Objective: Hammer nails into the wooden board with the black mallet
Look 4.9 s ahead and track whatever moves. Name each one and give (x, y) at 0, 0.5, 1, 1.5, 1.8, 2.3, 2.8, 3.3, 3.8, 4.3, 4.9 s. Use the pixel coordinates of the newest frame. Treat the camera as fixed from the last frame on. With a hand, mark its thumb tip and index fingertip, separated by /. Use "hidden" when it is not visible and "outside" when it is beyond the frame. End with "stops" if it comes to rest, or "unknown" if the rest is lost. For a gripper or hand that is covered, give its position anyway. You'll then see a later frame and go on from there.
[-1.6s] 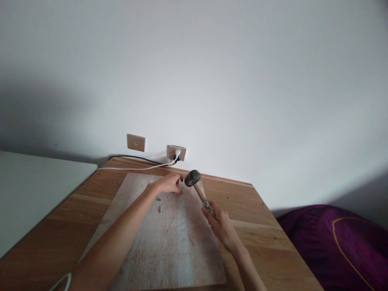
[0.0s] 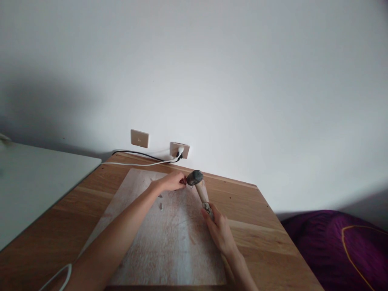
left hand: (183, 186)/(183, 189) (182, 191)/(182, 188) (182, 187)/(184, 189) (184, 192)/(184, 186) (183, 187)/(183, 188) (185, 194)/(188, 184) (185, 187)/(183, 188) (186, 194)/(189, 181) (183, 187)/(183, 189) (183, 186)/(183, 189) (185, 192)/(188, 184)

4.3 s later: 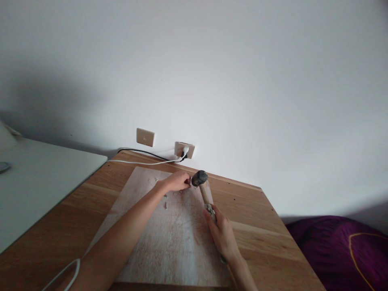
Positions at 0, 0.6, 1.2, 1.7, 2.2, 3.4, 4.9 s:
left hand: (187, 186)/(187, 189) (189, 192)/(192, 184) (187, 186)/(187, 189) (189, 189)/(190, 186) (187, 187)/(186, 189) (173, 182)/(179, 182) (183, 183)/(184, 184)

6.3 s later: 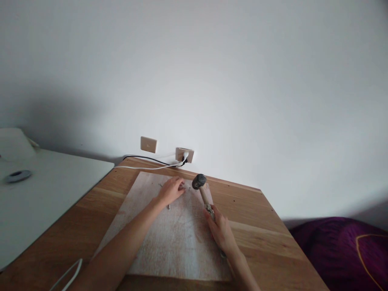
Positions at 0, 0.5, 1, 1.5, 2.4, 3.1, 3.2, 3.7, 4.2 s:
black mallet with wooden handle: (204, 195) (201, 190) (202, 191) (201, 189) (193, 195) (197, 192) stops
right hand: (206, 210)/(203, 211) (203, 207)/(201, 209) (203, 209)/(201, 209) (202, 208)/(199, 204) (196, 210)/(193, 209) stops

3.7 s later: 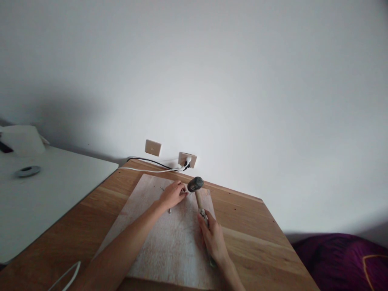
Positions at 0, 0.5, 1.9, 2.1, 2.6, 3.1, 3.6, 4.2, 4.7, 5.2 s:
small metal nail: hidden hidden hidden hidden hidden hidden (170, 200) (172, 196) (180, 187) (180, 186)
left hand: (186, 193)/(184, 192) (185, 194)/(185, 189) (183, 192)/(184, 193) (182, 192)/(183, 193) (184, 196)/(185, 187) (184, 192)/(186, 189) (165, 200)/(171, 200) (168, 198)/(172, 198) (174, 189)/(180, 191) (174, 188)/(180, 189)

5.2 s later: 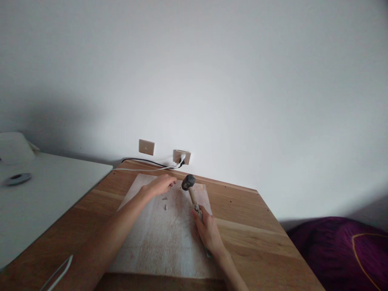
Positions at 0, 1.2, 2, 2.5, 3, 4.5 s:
black mallet with wooden handle: (193, 196) (193, 195) (186, 192) (188, 190) (187, 188) (184, 193)
left hand: (170, 185)/(176, 186) (173, 189)/(176, 183) (173, 188)/(177, 182) (175, 189)/(176, 178) (175, 190)/(176, 177) (172, 187)/(175, 184)
right hand: (194, 210)/(192, 213) (194, 211)/(192, 214) (186, 206)/(185, 207) (189, 205)/(186, 205) (188, 205)/(186, 201) (185, 208)/(184, 208)

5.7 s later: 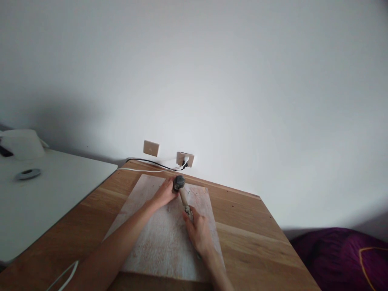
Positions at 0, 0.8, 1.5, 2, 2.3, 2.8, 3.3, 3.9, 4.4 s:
small metal nail: hidden hidden hidden hidden hidden (165, 187) (171, 181) (172, 181) (174, 183)
left hand: (177, 193)/(179, 178) (177, 192)/(179, 178) (178, 192)/(179, 179) (178, 193)/(180, 179) (174, 189)/(178, 182) (158, 191)/(165, 191) (165, 186)/(171, 185) (168, 184)/(171, 185) (171, 186)/(173, 187)

